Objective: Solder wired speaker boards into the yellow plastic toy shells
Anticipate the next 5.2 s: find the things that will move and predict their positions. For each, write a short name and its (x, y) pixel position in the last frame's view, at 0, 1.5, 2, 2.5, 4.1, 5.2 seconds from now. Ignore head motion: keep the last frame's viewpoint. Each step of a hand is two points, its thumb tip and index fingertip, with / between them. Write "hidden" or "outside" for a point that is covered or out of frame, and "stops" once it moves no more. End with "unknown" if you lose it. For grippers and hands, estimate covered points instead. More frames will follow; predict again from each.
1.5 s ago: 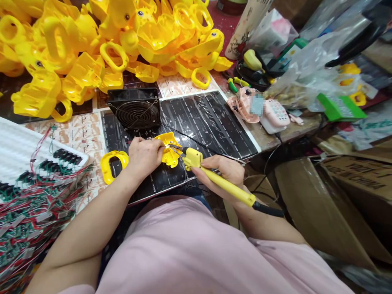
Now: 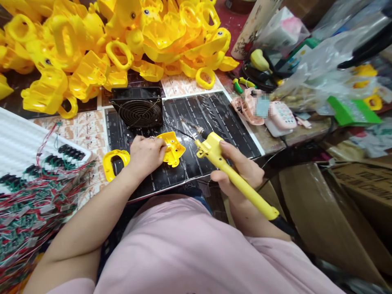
yellow soldering gun: (232, 173) hidden (212, 148) (213, 145) (216, 137) (263, 161)
yellow toy shell half with ring handle: (153, 155) outside hidden hidden hidden hidden
yellow toy shell half with ring handle: hidden hidden hidden hidden (123, 139) (161, 177)
yellow toy shell half with ring handle: hidden hidden hidden hidden (147, 203) (205, 145)
left hand: (164, 147)/(163, 149) outside outside outside (139, 180)/(148, 182) (163, 208)/(164, 190)

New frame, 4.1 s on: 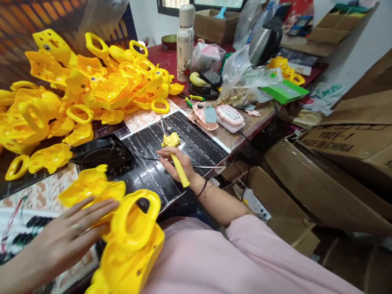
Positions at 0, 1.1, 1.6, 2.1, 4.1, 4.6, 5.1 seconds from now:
yellow soldering gun: (176, 160) (208, 173) (194, 186) (179, 176) (178, 165) (179, 162) (182, 170)
yellow toy shell half with ring handle: (92, 192) (143, 212) (128, 197) (123, 189) (111, 188) stops
yellow toy shell half with ring handle: (129, 249) (163, 173) (159, 182) (152, 189) (138, 202) stops
left hand: (113, 228)/(123, 226) (147, 248)/(147, 227) (133, 207)/(134, 193) (118, 205)/(126, 189) unknown
right hand: (161, 161)/(160, 152) (189, 181)/(195, 165) (181, 185)/(176, 177) (167, 179)/(161, 177) (167, 161)/(165, 160) (169, 159)/(166, 157) (170, 168)/(168, 163)

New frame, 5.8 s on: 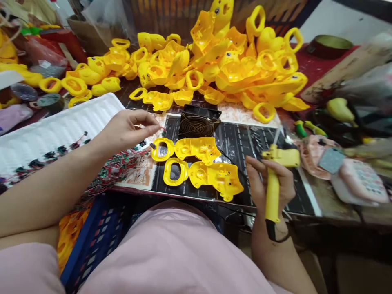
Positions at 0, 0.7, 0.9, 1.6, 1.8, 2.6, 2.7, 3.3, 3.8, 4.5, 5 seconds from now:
yellow soldering gun: (273, 180) (259, 175) (253, 177) (256, 176) (257, 176) (255, 177) (257, 181) (239, 183) (275, 185) (320, 190) (255, 179)
small speaker board with red and white wires: (152, 136) (222, 160) (220, 165) (224, 163) (225, 164) (226, 163) (223, 166) (219, 165) (194, 136) (201, 143) (203, 144)
left hand: (161, 128)/(157, 130) (211, 151)/(208, 149) (229, 165)/(219, 162) (230, 164)/(213, 159) (228, 165)/(217, 157) (225, 170)/(224, 168) (218, 170)/(222, 169) (222, 166)/(215, 164) (217, 120)/(202, 124) (200, 142)/(200, 143) (201, 142)/(199, 141)
right hand: (241, 172)/(258, 163) (226, 162)/(241, 151) (221, 165)/(235, 155) (230, 161)/(240, 151) (232, 161)/(241, 152) (229, 164)/(241, 154) (232, 166)/(243, 156) (218, 169)/(226, 159) (244, 167)/(263, 161) (293, 174)/(299, 150) (234, 166)/(244, 164)

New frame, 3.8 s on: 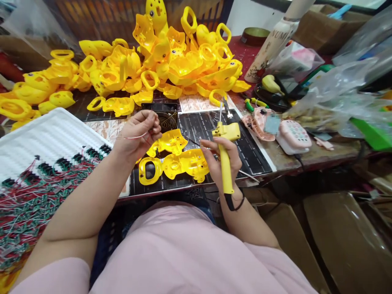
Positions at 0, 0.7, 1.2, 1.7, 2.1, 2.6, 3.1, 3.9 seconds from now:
yellow soldering gun: (225, 158) (249, 151) (211, 157) (204, 157) (205, 158) (212, 156) (216, 153) (205, 154)
small speaker board with red and white wires: (146, 133) (169, 139) (172, 139) (174, 138) (174, 139) (174, 139) (170, 139) (171, 142)
left hand: (160, 114)/(151, 120) (167, 139)/(168, 140) (169, 139)/(168, 139) (171, 138)/(169, 139) (171, 138)/(169, 138) (171, 138)/(169, 138) (168, 137)/(168, 137) (168, 143)/(167, 144)
right hand: (201, 150)/(211, 140) (230, 144)/(232, 124) (194, 151)/(201, 147) (189, 151)/(195, 153) (189, 151)/(195, 153) (195, 149)/(201, 146) (199, 147)/(206, 131) (187, 151)/(195, 151)

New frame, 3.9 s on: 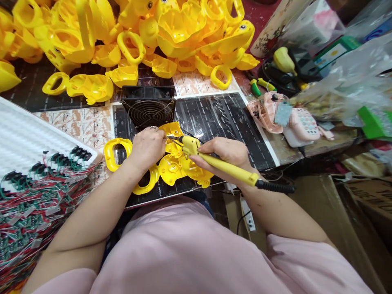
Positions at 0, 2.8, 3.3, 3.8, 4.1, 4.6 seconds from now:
yellow soldering gun: (214, 162) (217, 175) (219, 168) (217, 171) (183, 179) (190, 178)
small speaker board with red and white wires: (166, 139) (100, 167) (11, 172) stops
small speaker board with red and white wires: hidden hidden hidden (65, 130) (151, 164) (149, 159)
left hand: (162, 139)/(161, 140) (23, 141)/(57, 154) unknown
right hand: (191, 157)/(201, 156) (185, 170)/(193, 159) (188, 164)/(195, 154) (186, 166)/(192, 156) (153, 181)/(151, 168) (165, 181)/(168, 174)

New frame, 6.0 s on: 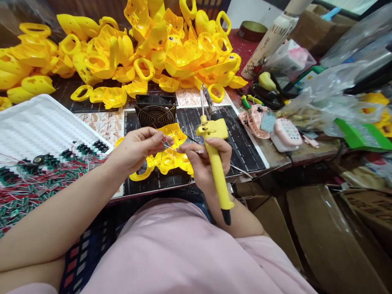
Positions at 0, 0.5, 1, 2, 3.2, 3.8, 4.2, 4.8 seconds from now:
yellow soldering gun: (216, 159) (224, 162) (233, 170) (231, 192) (250, 188) (237, 192) stops
small speaker board with red and white wires: (171, 145) (173, 133) (180, 151) (186, 155) (186, 155) (184, 157) (183, 157) (183, 153)
left hand: (172, 135)/(163, 142) (180, 132)/(171, 138) (180, 153)/(179, 157) (183, 155)/(180, 158) (185, 153)/(183, 155) (179, 157)/(177, 161) (180, 157)/(177, 161) (176, 161)/(179, 163)
right hand: (185, 150)/(201, 143) (201, 163)/(213, 150) (213, 163)/(216, 156) (212, 181)/(221, 185) (225, 177)/(237, 165) (215, 184)/(222, 185) (210, 187)/(218, 187) unknown

